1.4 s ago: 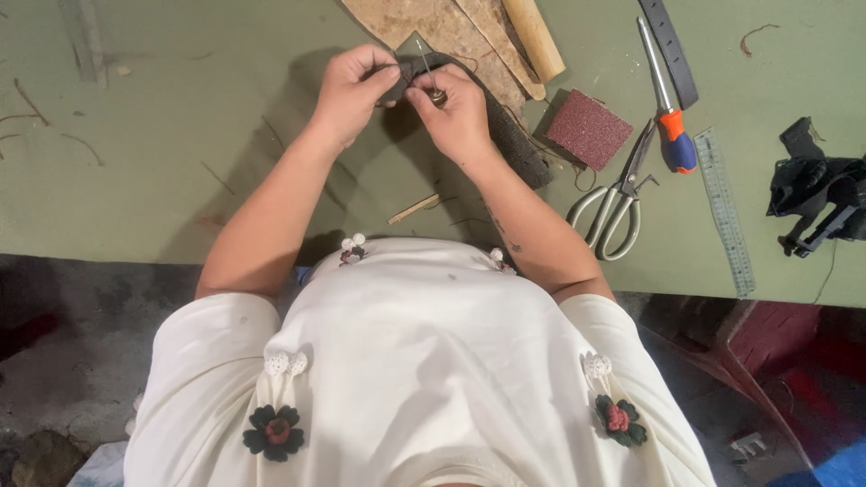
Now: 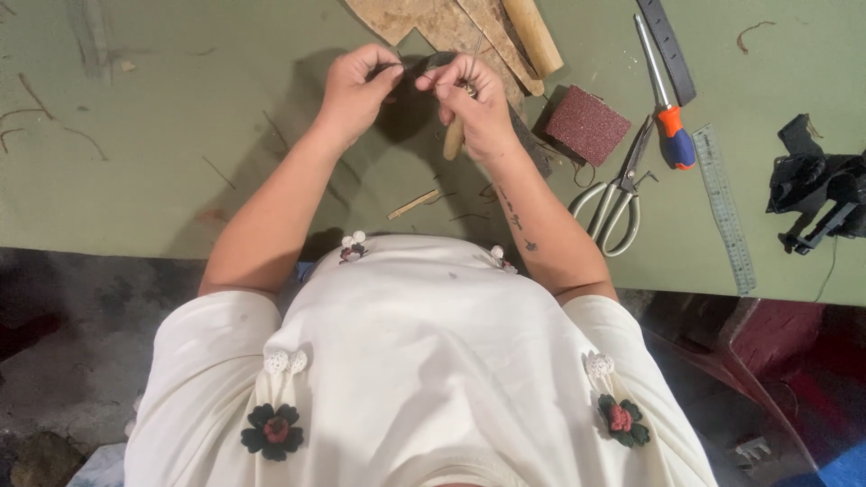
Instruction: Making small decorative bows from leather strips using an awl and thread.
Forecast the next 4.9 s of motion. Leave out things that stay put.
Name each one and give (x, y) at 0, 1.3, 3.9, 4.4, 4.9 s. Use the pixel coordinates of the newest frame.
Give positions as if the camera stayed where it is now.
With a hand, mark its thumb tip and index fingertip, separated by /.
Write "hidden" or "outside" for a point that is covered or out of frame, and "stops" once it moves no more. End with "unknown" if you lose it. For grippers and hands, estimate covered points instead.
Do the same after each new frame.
brown leather strip with dark backing: (447, 62) (466, 80) (436, 120) (435, 132) (447, 126)
wooden-handled awl: (461, 111) (743, 221) (522, 125) (519, 138) (515, 133)
long brown thread: hidden (636, 141) (451, 71) stops
right hand: (437, 82)/(447, 88) (805, 192)/(828, 172) (522, 75)/(529, 83) (518, 87)/(525, 94) (520, 84)/(524, 94)

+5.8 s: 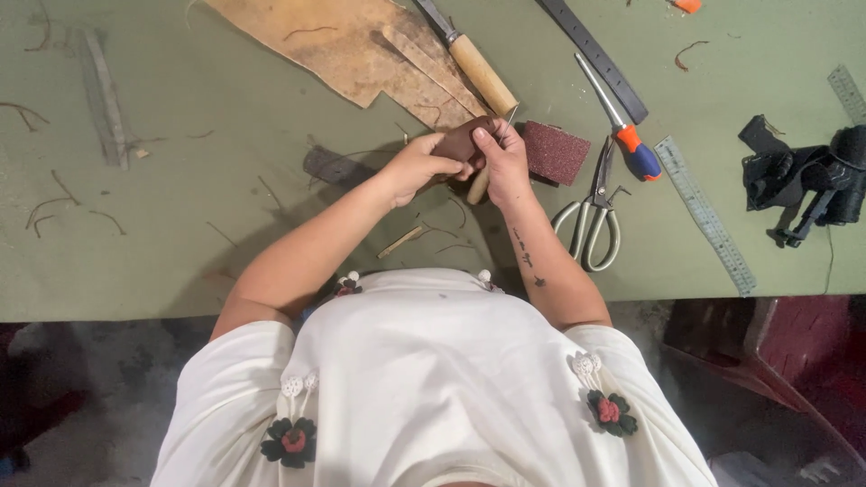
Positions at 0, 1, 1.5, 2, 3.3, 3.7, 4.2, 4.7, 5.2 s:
brown leather strip with dark backing: (440, 149) (384, 135) (364, 139) (326, 156) (328, 153) (328, 157) (326, 159) (329, 154) (338, 157)
wooden-handled awl: (487, 169) (482, 167) (477, 167) (479, 137) (434, 158) stops
long brown thread: hidden (187, 147) (163, 161) stops
left hand: (462, 168)/(465, 151) (130, 132)/(131, 123) (446, 125)/(447, 110) (410, 124)/(405, 119) (401, 112)/(410, 108) (403, 117)/(408, 111) (403, 122)/(412, 109) (410, 124)/(416, 119) (423, 121)/(416, 124)
right hand: (476, 128)/(480, 134) (474, 124)/(484, 132) (470, 129)/(473, 132) (462, 116)/(468, 103) (429, 164)/(425, 134) (429, 165)/(424, 134) (424, 170)/(422, 139) (430, 166)/(429, 139) (428, 165)/(427, 134)

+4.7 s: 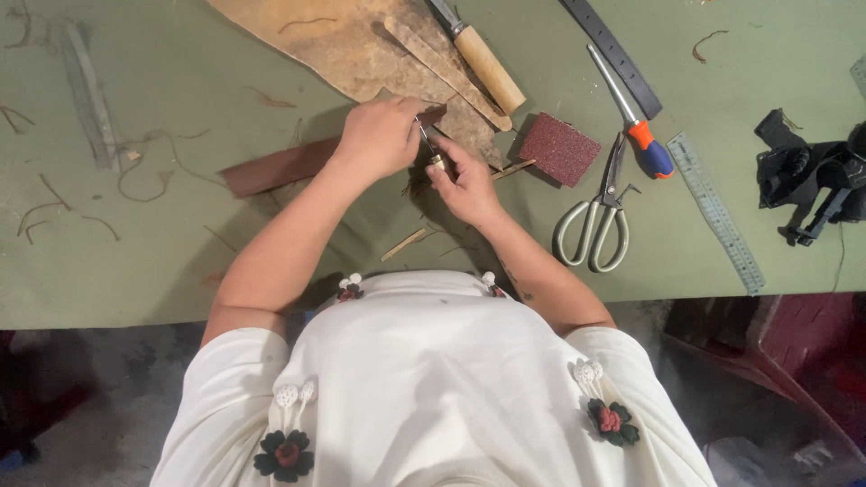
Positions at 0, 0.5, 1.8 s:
brown leather strip with dark backing: (329, 154) (339, 156) (352, 158)
left hand: (414, 122)/(420, 116) (428, 118)/(420, 121) (434, 130)/(444, 122)

